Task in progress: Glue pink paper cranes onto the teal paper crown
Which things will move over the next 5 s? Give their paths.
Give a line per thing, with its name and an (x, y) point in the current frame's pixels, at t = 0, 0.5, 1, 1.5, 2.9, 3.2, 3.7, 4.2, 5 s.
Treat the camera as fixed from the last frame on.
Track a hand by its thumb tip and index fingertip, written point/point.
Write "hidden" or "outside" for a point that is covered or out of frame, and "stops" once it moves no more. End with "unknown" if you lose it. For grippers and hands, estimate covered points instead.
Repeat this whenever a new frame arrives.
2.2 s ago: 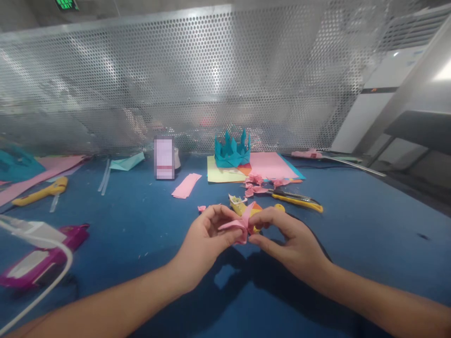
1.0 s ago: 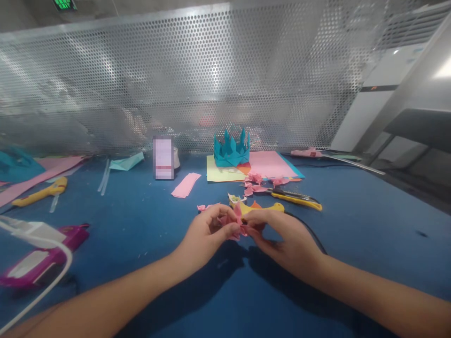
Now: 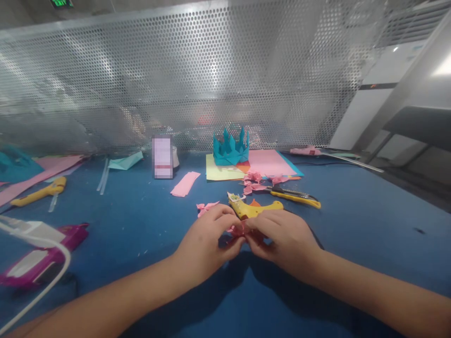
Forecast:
pink paper crane: (238, 229) (227, 207) (226, 208) (214, 198) stops
yellow hot glue gun: (252, 208) (248, 213) (250, 212) (264, 203) (263, 203) (263, 203) (261, 206) (262, 212) (280, 181)
left hand: (240, 238)/(244, 235) (229, 211)/(224, 211) (227, 209)/(222, 207) (218, 202)/(211, 194) (219, 206)/(215, 197) (219, 205)/(215, 196) (217, 203)/(214, 195) (216, 203)/(215, 195) (216, 203)/(212, 195)
right hand: (251, 231)/(248, 234) (265, 211)/(251, 199) (266, 214)/(251, 204) (262, 218)/(255, 218) (260, 216)/(270, 225) (260, 216)/(269, 225) (259, 218)/(268, 226) (263, 226)/(270, 229) (294, 186)/(285, 174)

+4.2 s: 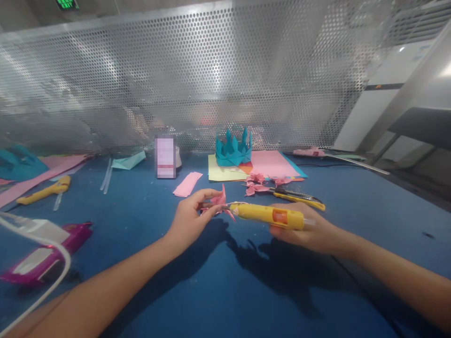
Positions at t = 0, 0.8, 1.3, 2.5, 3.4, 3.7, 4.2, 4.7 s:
pink paper crane: (221, 203) (219, 202) (220, 204) (240, 216) (244, 224) (247, 227) (245, 235) (243, 232)
yellow hot glue gun: (269, 215) (286, 183) hidden (329, 182) stops
left hand: (221, 205)/(220, 197) (221, 204)/(217, 196) (222, 209)/(218, 200) (245, 224)/(242, 215) (254, 236)/(248, 229) (255, 239)/(250, 232) (249, 244)/(246, 236) (249, 243)/(246, 234)
right hand: (269, 229)/(276, 232) (300, 188)/(291, 176) unknown

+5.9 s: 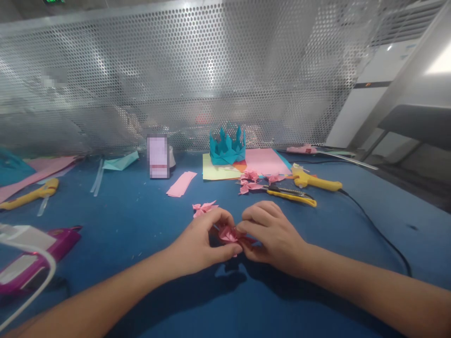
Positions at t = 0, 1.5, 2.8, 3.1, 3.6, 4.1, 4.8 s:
pink paper crane: (229, 236) (227, 230) (227, 225) (230, 233) (232, 235) (231, 232) (236, 228)
left hand: (240, 248)/(233, 234) (239, 239)/(234, 231) (237, 232)/(236, 227) (236, 225)/(234, 229) (232, 232)/(231, 237) (229, 232)/(231, 234) (235, 224)/(237, 226)
right hand: (242, 235)/(241, 236) (239, 231)/(239, 235) (245, 227)/(242, 232) (246, 227)/(243, 233) (245, 229)/(245, 235) (238, 245)/(237, 218) (237, 232)/(236, 222)

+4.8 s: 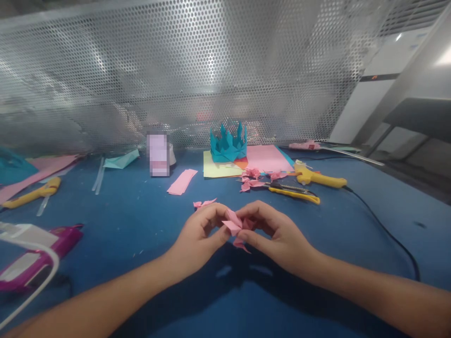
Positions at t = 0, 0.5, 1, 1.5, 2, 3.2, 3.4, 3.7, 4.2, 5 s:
pink paper crane: (237, 229) (238, 232) (238, 231) (240, 222) (237, 221) (263, 196) (273, 199) stops
pink paper crane: (203, 203) (203, 203) (203, 203) (203, 203) (203, 203) (203, 203) (199, 194) (221, 212) (233, 228) (233, 228)
teal paper crown: (228, 146) (228, 146) (228, 146) (228, 146) (228, 146) (228, 146) (228, 146) (228, 142) (218, 139) (215, 185)
left hand: (236, 225)/(238, 226) (233, 228)/(234, 228) (234, 226)/(233, 227) (234, 223)/(232, 220) (237, 219)/(231, 219) (205, 200)/(204, 178) (195, 209)/(200, 185) (217, 213)/(219, 194) (206, 196)/(208, 198) (203, 215)/(208, 216)
right hand: (237, 233)/(236, 223) (235, 236)/(234, 227) (235, 241)/(234, 220) (236, 237)/(236, 214) (241, 243)/(237, 208) (276, 183)/(271, 190) (272, 183)/(272, 182) (239, 131)/(235, 119) (218, 129)/(216, 120) (284, 181)/(283, 181)

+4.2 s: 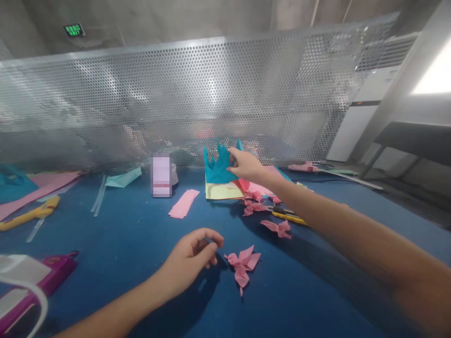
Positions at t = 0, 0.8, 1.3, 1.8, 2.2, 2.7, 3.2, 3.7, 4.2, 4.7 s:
pink paper crane: (242, 265) (242, 265) (248, 289) (241, 307) (237, 303) (237, 303) (237, 303) (226, 297) (228, 300) (226, 295)
yellow hot glue gun: (322, 213) (322, 213) (315, 212) (323, 212) (335, 212) (338, 223) (326, 234) (298, 244) (294, 253) (293, 253)
teal paper crown: (223, 166) (225, 224) (225, 224) (225, 224) (225, 224) (230, 212) (223, 218) (215, 218) stops
left hand: (220, 245)/(221, 244) (218, 266)/(222, 264) (236, 301)/(252, 291) (245, 317)/(230, 322) (231, 274)/(226, 265) (215, 253)/(222, 248) (218, 261)/(216, 259) (228, 307)/(226, 299) (227, 304)/(220, 302) (230, 286)/(223, 291)
right hand: (226, 168)/(225, 159) (295, 232)/(294, 231) (326, 220)/(318, 212) unknown

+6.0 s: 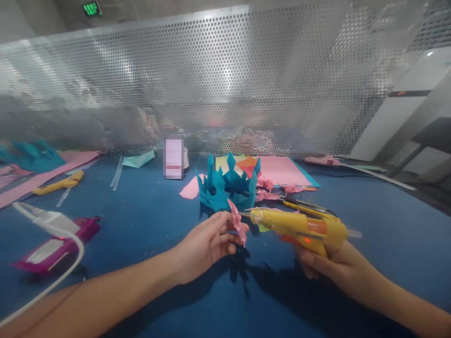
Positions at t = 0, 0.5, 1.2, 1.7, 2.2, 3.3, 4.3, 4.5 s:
pink paper crane: (237, 224) (229, 224) (223, 235) (226, 236) (221, 218) (229, 232) (230, 195) (229, 194)
yellow hot glue gun: (302, 228) (300, 230) (317, 216) (318, 215) hidden (296, 237) (299, 180) (290, 185)
left hand: (230, 211)/(239, 220) (233, 226)/(225, 226) (225, 240)/(216, 238) (218, 238)/(220, 238) (225, 220)/(222, 222) (229, 233)/(232, 231) (230, 204)/(236, 201) (229, 194)/(234, 191)
right hand: (300, 253)/(302, 265) (292, 252)/(287, 258) (301, 235)/(312, 261) (302, 233)/(311, 261) unknown

